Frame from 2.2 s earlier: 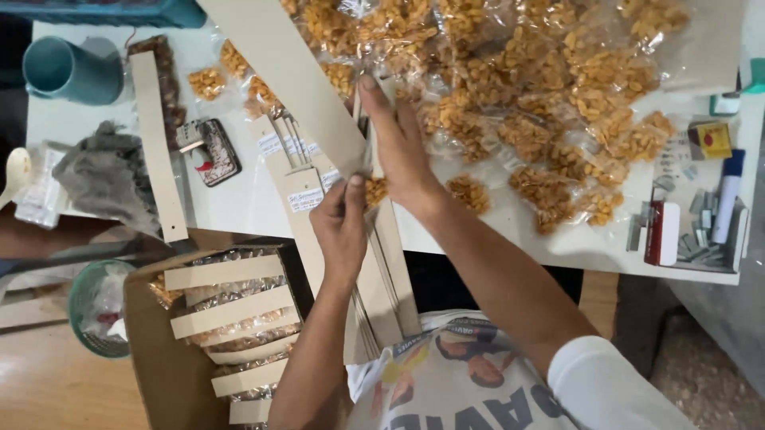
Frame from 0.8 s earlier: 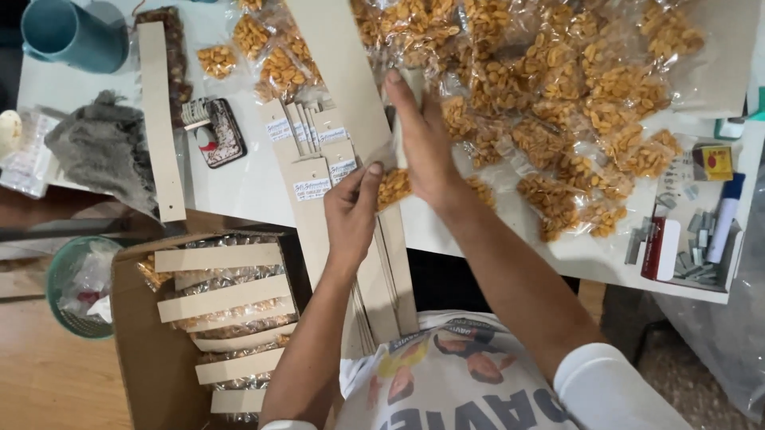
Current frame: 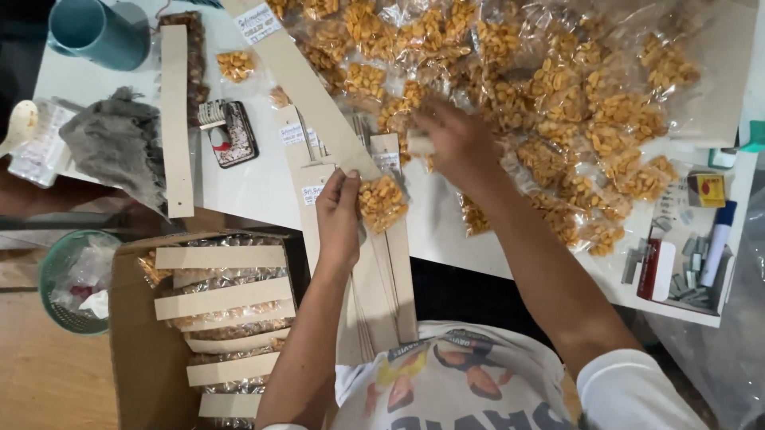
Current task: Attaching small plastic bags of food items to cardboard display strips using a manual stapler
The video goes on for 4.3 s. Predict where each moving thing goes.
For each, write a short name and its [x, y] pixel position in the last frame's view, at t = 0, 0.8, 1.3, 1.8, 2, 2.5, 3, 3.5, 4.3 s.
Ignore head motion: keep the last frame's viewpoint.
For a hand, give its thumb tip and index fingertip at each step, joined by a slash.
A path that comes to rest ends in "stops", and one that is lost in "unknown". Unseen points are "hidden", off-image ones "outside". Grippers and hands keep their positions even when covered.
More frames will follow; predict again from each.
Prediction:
beige manual stapler: [421, 143] [414, 90] [405, 150] [421, 126] [418, 102] [351, 106] [370, 117] [384, 116] [362, 114]
labelled cardboard display strip: [313, 102] [307, 111] [360, 100] [349, 109] [347, 108] [311, 127] [284, 126] [331, 113] [342, 118]
small bag of orange snacks: hidden hidden [393, 203] [392, 202] [393, 198] [374, 201] [359, 195] [381, 195] hidden
small bag of orange snacks: hidden hidden hidden hidden hidden hidden hidden [423, 138] [386, 190]
left hand: [355, 178]/[363, 170] [353, 179]/[353, 192] [370, 167]/[385, 167] [374, 175]/[382, 186] [371, 174]/[375, 199] [342, 186]/[348, 196] [321, 173]/[316, 166] [350, 165]/[346, 157] [362, 168]/[371, 178]
right hand: [426, 131]/[417, 113] [435, 92]/[434, 72] [383, 160]/[393, 151] [393, 129]/[402, 133] [399, 95]/[386, 108] [335, 107]/[334, 121] [390, 117]/[360, 99] [395, 120]/[401, 115] [346, 73]/[325, 96]

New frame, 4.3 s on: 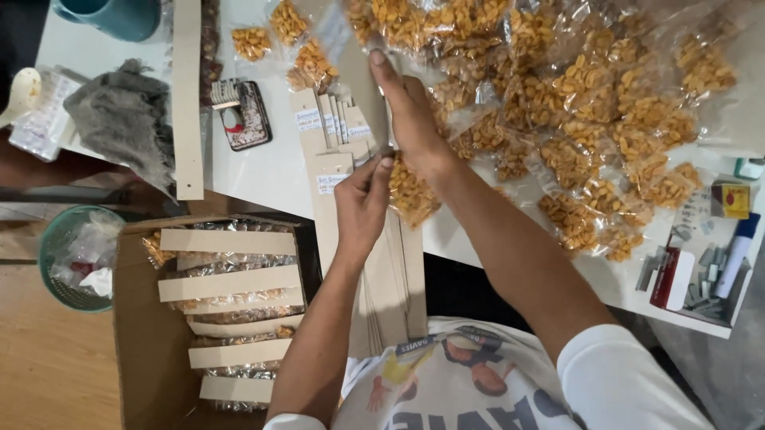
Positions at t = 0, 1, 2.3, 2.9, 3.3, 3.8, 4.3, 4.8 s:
beige manual stapler: [390, 105] [430, 100] [469, 109] [469, 110] [452, 83] [438, 85] [457, 101] [458, 72]
labelled cardboard display strip: [368, 107] [388, 107] [382, 125] [406, 120] [412, 120] [399, 127] [407, 122] [424, 139]
small bag of orange snacks: hidden hidden hidden [452, 130] [432, 164] [425, 172] hidden hidden
small bag of orange snacks: hidden hidden hidden hidden hidden hidden [433, 145] [437, 170]
left hand: [386, 161]/[393, 172] [394, 149]/[405, 160] [381, 147]/[371, 140] [398, 139]/[398, 130] [408, 142]/[422, 163] [397, 152]/[408, 171] [383, 139]/[385, 135] [420, 144]/[421, 182]
right hand: [380, 60]/[350, 83] [408, 122]/[419, 110] [485, 99]/[472, 73] [446, 133]/[448, 119] [428, 92]/[436, 96] [460, 81]/[451, 58] [437, 130]/[437, 115] [437, 52]/[419, 79]

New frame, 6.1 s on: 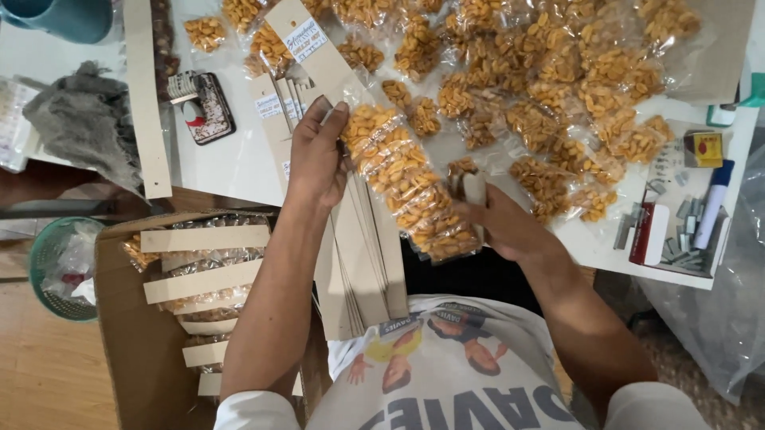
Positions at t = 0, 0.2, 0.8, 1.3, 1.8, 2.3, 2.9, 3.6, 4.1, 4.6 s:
beige manual stapler: [473, 193] [463, 183] [518, 155] [465, 72] [450, 36] outside [452, 33] [500, 24] hidden hidden
labelled cardboard display strip: [368, 129] [368, 126] [386, 115] [423, 102] [438, 124] [403, 120] [427, 120] [412, 133] [92, 374] hidden
small bag of orange snacks: hidden hidden [534, 118] [426, 127] [436, 139] [406, 124] hidden hidden hidden hidden
small bag of orange snacks: hidden hidden hidden hidden hidden [482, 2] [430, 110] [426, 150] [132, 368] hidden
left hand: [341, 108]/[338, 116] [345, 109]/[343, 115] [370, 109]/[371, 105] [400, 69]/[405, 87] [427, 115]/[428, 118] [382, 88]/[374, 83] [414, 84]/[429, 83] [392, 137]/[401, 172] [85, 397]/[117, 393] [311, 394]/[309, 375]
right hand: [445, 216]/[442, 200] [442, 183]/[441, 173] [528, 174]/[539, 144] [438, 92]/[448, 81] outside/[428, 42] outside [413, 64]/[436, 38] [462, 19]/[432, 31] unknown

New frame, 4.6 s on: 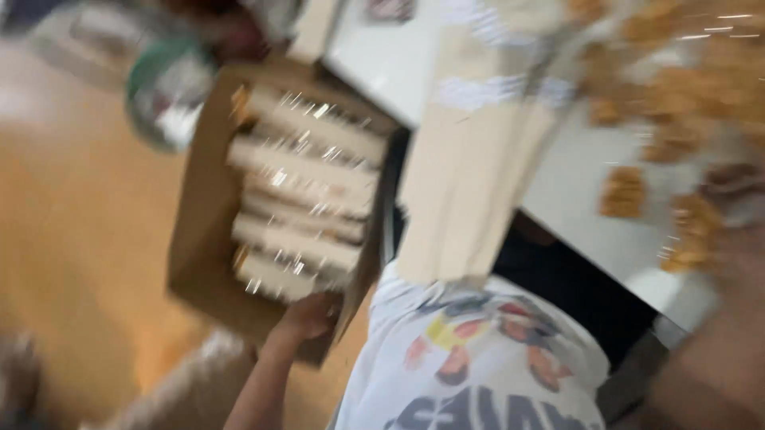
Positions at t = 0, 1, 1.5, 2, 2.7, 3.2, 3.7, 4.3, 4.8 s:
beige manual stapler: hidden [617, 173] [629, 144] [661, 60] [643, 102] [690, 94] [757, 46] outside [636, 51]
labelled cardboard display strip: [442, 179] [431, 169] [438, 166] [429, 154] outside outside outside outside outside
small bag of orange snacks: hidden [644, 93] [644, 93] [644, 93] [617, 93] [628, 125] [640, 107] [602, 94] [554, 123]
left hand: [338, 313]/[340, 295] [435, 252]/[401, 209] [431, 229]/[408, 211] [422, 223]/[408, 216] [488, 110]/[484, 66] [594, 48]/[631, 74] [627, 62]/[645, 49] [572, 66]/[585, 48] [533, 111]/[544, 87]
right hand: [756, 176]/[760, 164] [626, 190]/[643, 147] [631, 161]/[642, 140] [662, 53]/[715, 31] [650, 116]/[663, 89] [637, 99]/[668, 80] [692, 52]/[727, 8] outside [590, 62]/[606, 52]

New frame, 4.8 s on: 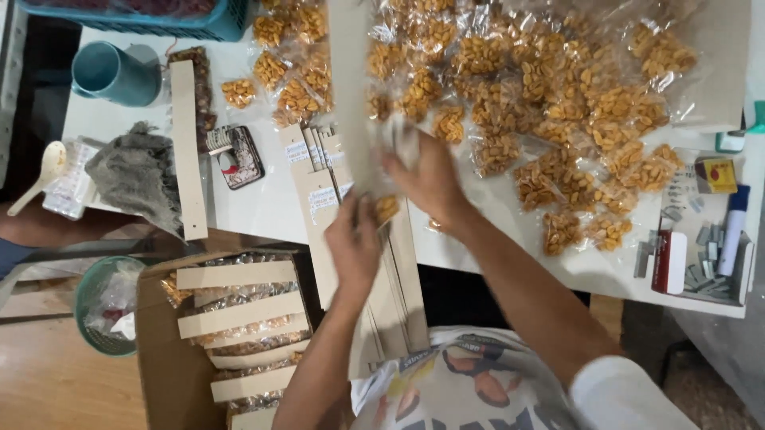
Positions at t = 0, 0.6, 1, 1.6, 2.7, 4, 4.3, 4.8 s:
beige manual stapler: [404, 143] [411, 251] [442, 140] [445, 247] [478, 151] [439, 152] [434, 140] [524, 99]
labelled cardboard display strip: [351, 96] [350, 99] [345, 98] [328, 125] [390, 110] [383, 117] [399, 116] [385, 137]
small bag of orange snacks: [435, 223] [435, 223] [435, 223] [441, 216] [428, 209] hidden hidden hidden
small bag of orange snacks: hidden [382, 201] [393, 196] [391, 230] hidden hidden hidden hidden
small bag of orange snacks: [448, 124] [448, 124] [448, 124] [448, 124] [448, 124] [423, 208] stops
left hand: [369, 206]/[366, 186] [371, 180]/[386, 180] [373, 183]/[390, 194] [370, 208]/[376, 210] [412, 188]/[423, 217] [409, 178]/[422, 188] [417, 175]/[425, 205] [404, 182]/[393, 175]
right hand: [378, 164]/[388, 150] [387, 220]/[392, 219] [415, 138]/[410, 144] [439, 257]/[449, 230] [455, 149]/[445, 157] [417, 170]/[429, 145] [431, 98]/[409, 125] [519, 98]/[534, 86]

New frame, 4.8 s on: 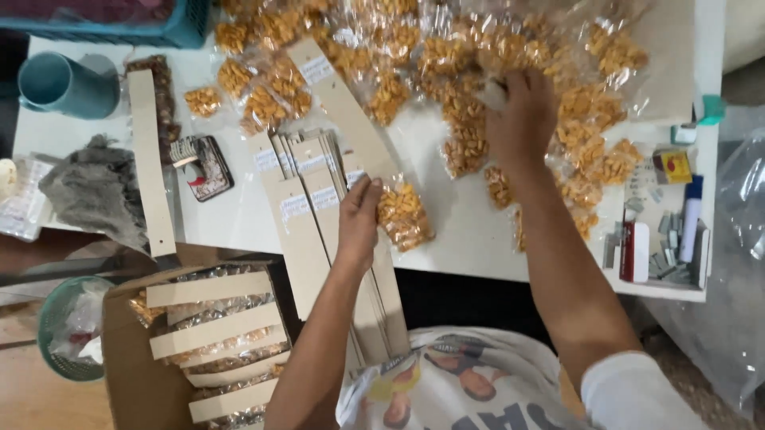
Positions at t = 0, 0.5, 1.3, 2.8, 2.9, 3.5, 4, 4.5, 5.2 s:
beige manual stapler: [493, 94] [425, 144] [479, 102] [431, 112] [426, 116] [432, 216] [439, 114] [434, 193] [463, 142]
labelled cardboard display strip: [356, 137] [369, 120] [375, 138] [405, 153] [392, 160] [387, 148] [412, 157] [401, 161] [413, 162]
small bag of orange snacks: hidden hidden hidden hidden hidden [405, 188] [431, 205] [412, 192] hidden
small bag of orange snacks: hidden hidden hidden hidden hidden hidden hidden [430, 138] [424, 180]
left hand: [377, 182]/[367, 176] [389, 174]/[403, 175] [391, 177]/[397, 161] [408, 183]/[415, 197] [399, 177]/[412, 187] [391, 166]/[406, 173] [411, 190]/[419, 181] [392, 163]/[393, 155] [401, 171]/[413, 190]
right hand: [487, 94]/[501, 81] [402, 155]/[412, 151] [486, 92]/[490, 85] [404, 97]/[400, 125] [429, 120]/[454, 94] [411, 208]/[420, 194] [420, 89]/[403, 121] [436, 164]/[439, 166] [433, 136]/[456, 136]

